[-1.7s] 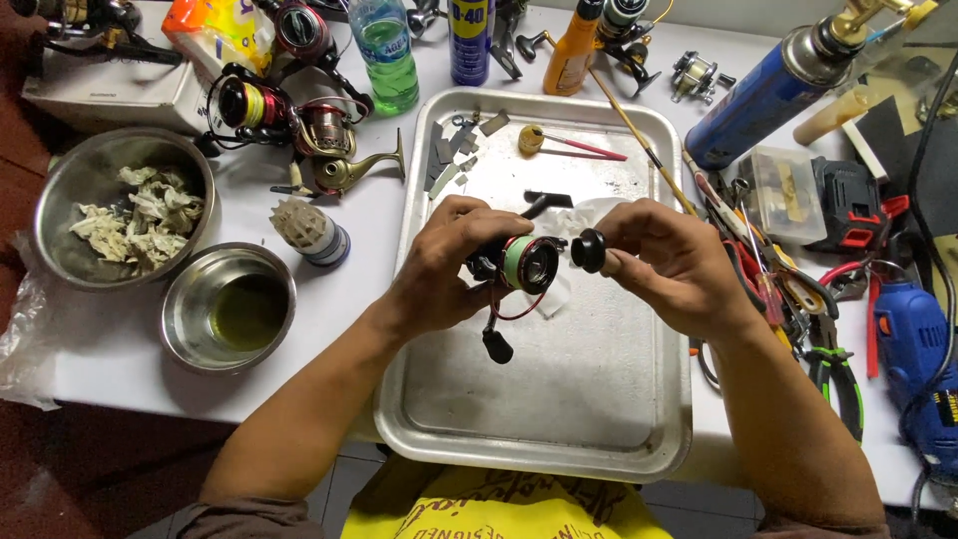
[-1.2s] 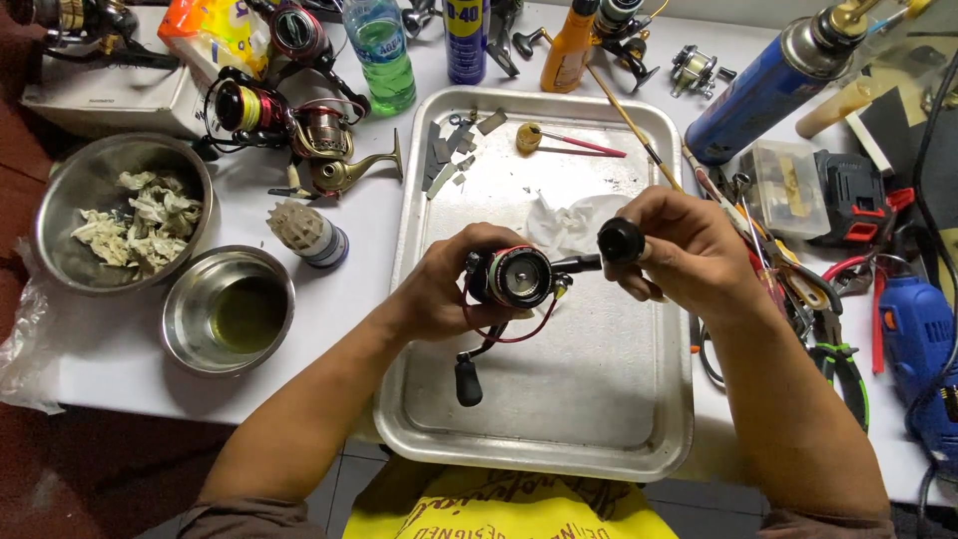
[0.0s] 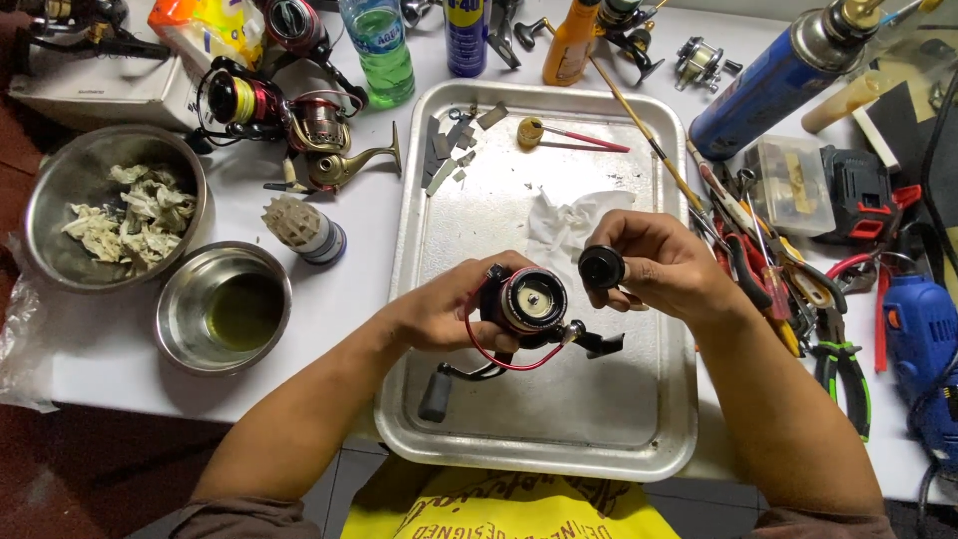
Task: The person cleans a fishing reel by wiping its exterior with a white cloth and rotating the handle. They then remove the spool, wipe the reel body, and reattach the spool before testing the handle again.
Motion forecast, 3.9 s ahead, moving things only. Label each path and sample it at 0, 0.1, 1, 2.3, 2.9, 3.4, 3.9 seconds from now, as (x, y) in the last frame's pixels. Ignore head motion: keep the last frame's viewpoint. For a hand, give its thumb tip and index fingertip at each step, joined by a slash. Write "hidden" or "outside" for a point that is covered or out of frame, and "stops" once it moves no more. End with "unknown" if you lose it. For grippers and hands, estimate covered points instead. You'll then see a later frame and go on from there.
black and red spinning reel with green line: (519, 304) (522, 306) (531, 319) (529, 323) (512, 289) (510, 294) (493, 292)
black round drag knob: (600, 266) (600, 270) (598, 293) (592, 310) (563, 290) (554, 291) (536, 294)
left hand: (516, 351)/(549, 294) (515, 339)/(552, 287) (515, 337)/(565, 284) (517, 350)/(560, 291) (516, 323)/(543, 264) (512, 319)/(530, 261) (495, 321)/(515, 279)
right hand: (614, 265)/(598, 264) (612, 268)/(596, 267) (608, 289)/(594, 289) (601, 304)/(592, 301) (578, 292)/(574, 286) (569, 295)/(567, 291) (552, 289)/(539, 295)

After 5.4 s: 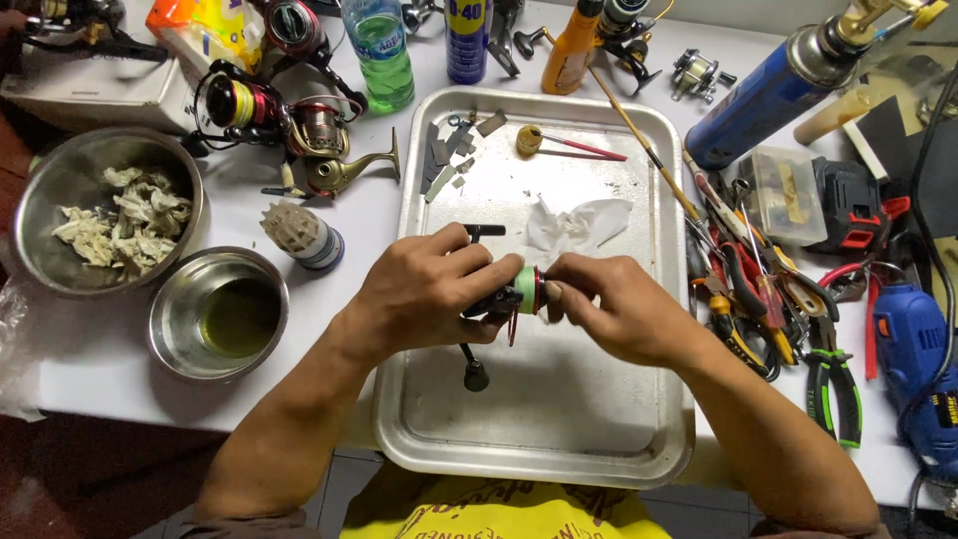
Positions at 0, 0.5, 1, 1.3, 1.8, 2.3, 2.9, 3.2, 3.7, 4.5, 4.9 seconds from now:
right hand: (550, 288)/(556, 301) (555, 274)/(544, 260) (553, 278)/(555, 321) (552, 286)/(546, 265) (553, 296)/(550, 276) (554, 294)/(553, 269) (546, 288)/(547, 273) (550, 270)/(549, 314) (553, 280)/(553, 314) (553, 280)/(555, 323) (549, 278)/(551, 312)

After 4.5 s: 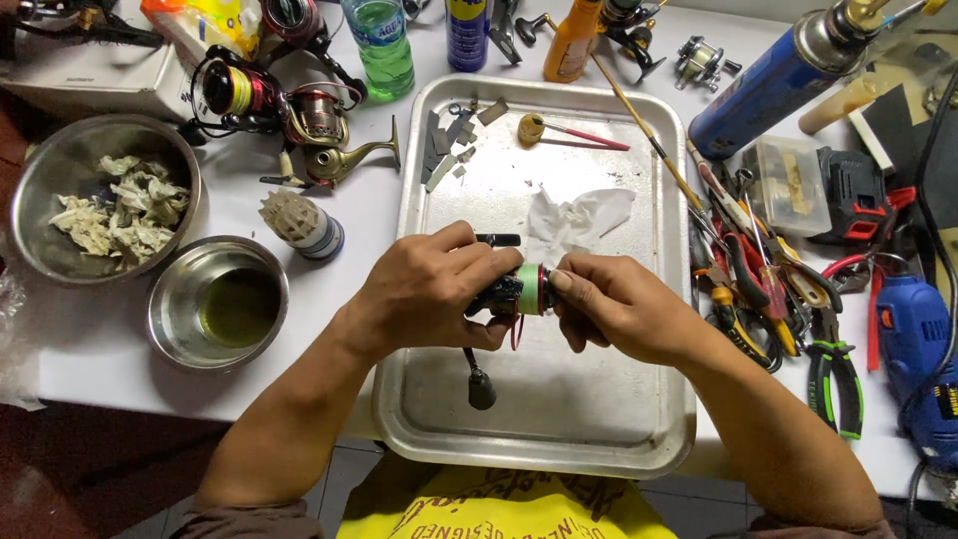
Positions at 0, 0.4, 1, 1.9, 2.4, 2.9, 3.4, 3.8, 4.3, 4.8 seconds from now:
black and red spinning reel with green line: (509, 290) (507, 290) (503, 286) (506, 289) (510, 284) (500, 248) (499, 240) (511, 249) (512, 264) (526, 285)
black round drag knob: (549, 289) (545, 287) (543, 284) (552, 288) (557, 283) (530, 220) (506, 186) (512, 196) (513, 209) (511, 256)
left hand: (501, 320)/(517, 259) (504, 317)/(516, 255) (501, 320)/(515, 253) (514, 321)/(525, 256) (522, 317)/(532, 263) (522, 281)/(518, 220) (501, 240)/(514, 204) (481, 240)/(528, 226) (485, 262)/(541, 209) (491, 269)/(520, 234)
right hand: (555, 273)/(556, 316) (550, 271)/(552, 306) (550, 279)/(553, 291) (555, 298)/(553, 270) (566, 291)/(564, 263) (606, 204)/(579, 215) (586, 242)/(553, 268) (637, 256)/(613, 324) (633, 270)/(628, 331) (613, 309)/(652, 349)

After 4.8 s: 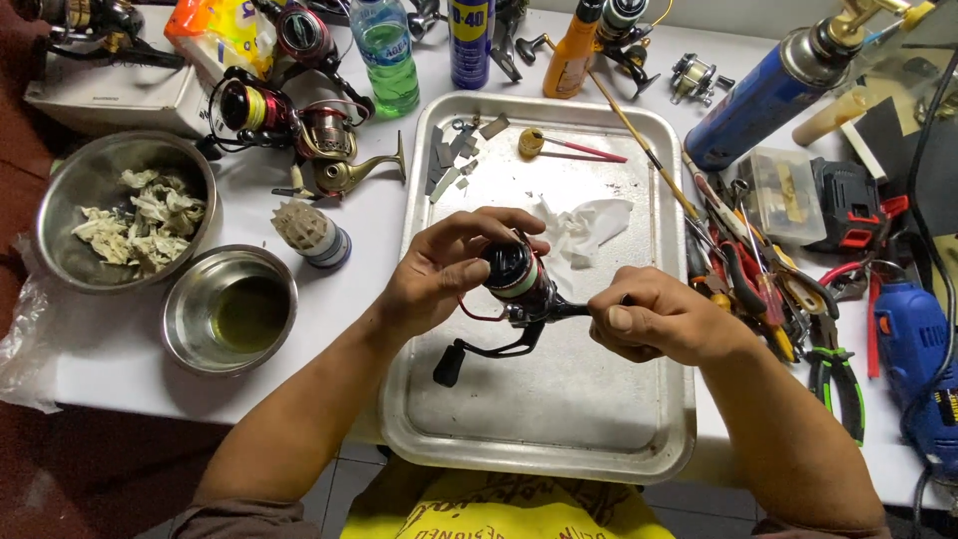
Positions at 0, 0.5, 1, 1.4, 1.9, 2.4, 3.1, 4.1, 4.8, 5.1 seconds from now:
black and red spinning reel with green line: (521, 287) (553, 228) (570, 219) (579, 205) (582, 202) (570, 212) (561, 211) (566, 196) (559, 206) (567, 212)
black round drag knob: (506, 260) (547, 184) (565, 174) (577, 152) (581, 152) (562, 171) (557, 172) (562, 149) (553, 164) (566, 166)
left hand: (487, 272)/(514, 239) (488, 227)/(478, 197) (503, 254)/(492, 247) (492, 250)/(486, 240) (516, 308)/(507, 296) (527, 309)/(523, 297) (492, 266)/(487, 259) (485, 257)/(479, 245) (448, 209)/(447, 187) (440, 194)/(438, 170)
right hand: (603, 310)/(643, 350) (627, 251)/(640, 313) (644, 217)/(638, 287) (649, 225)/(636, 296) (663, 203)/(641, 274) (647, 216)/(625, 286) (639, 222)/(621, 289) (644, 220)/(625, 286) (646, 223)/(630, 290) (683, 223)/(659, 295)

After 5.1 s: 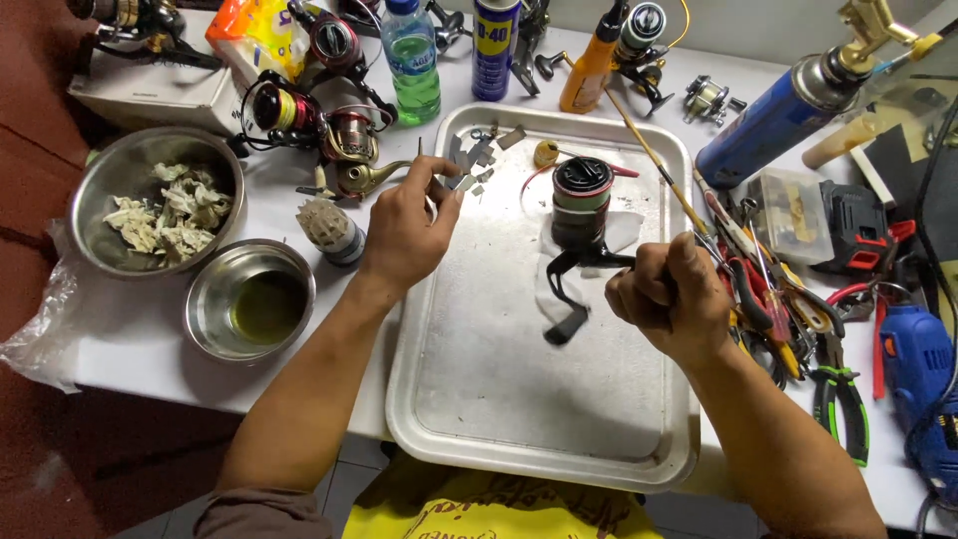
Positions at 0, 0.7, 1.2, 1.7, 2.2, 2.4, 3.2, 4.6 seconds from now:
black and red spinning reel with green line: (581, 219) (575, 231) (569, 230) (595, 196) (593, 194) (608, 192) (580, 207) (595, 199)
black round drag knob: (582, 174) (587, 190) (583, 188) (596, 160) (595, 155) (610, 148) (576, 170) (599, 154)
left hand: (458, 197)/(457, 174) (521, 245)/(546, 234) (535, 270)/(547, 253) (550, 295)/(545, 265) (510, 234)/(500, 218) (547, 321)/(537, 304) (526, 307)/(523, 292) (511, 236)/(493, 229)
right hand: (693, 233)/(667, 302) (690, 247)/(682, 305) (679, 247)/(676, 302) (660, 224)/(657, 284) (656, 229)/(657, 293) (669, 225)/(662, 289) (638, 233)/(638, 298) (663, 230)/(655, 291)

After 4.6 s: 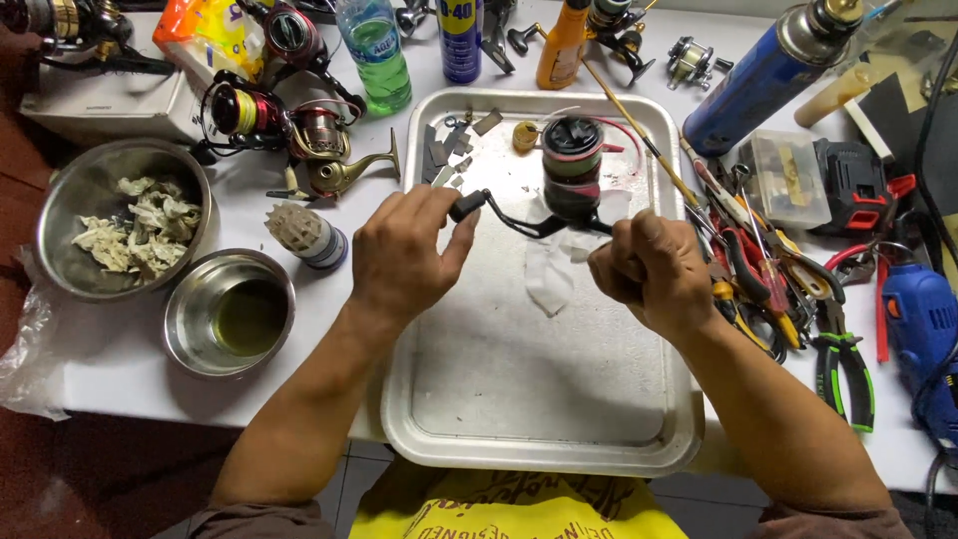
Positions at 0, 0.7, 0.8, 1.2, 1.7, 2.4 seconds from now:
black and red spinning reel with green line: (572, 183) (567, 181) (569, 184) (566, 187) (534, 225) (505, 202)
black round drag knob: (572, 135) (571, 135) (572, 139) (568, 141) (534, 184) (505, 172)
left hand: (488, 228)/(469, 222) (405, 188)/(399, 146) (414, 192)/(409, 153) (429, 189)/(430, 173) (472, 260)/(525, 199) (504, 227)/(510, 212)
right hand: (645, 211)/(642, 276) (672, 204)/(657, 277) (674, 204)/(659, 277) (664, 206)/(652, 279) (642, 225)/(643, 291) (525, 280)/(522, 270)

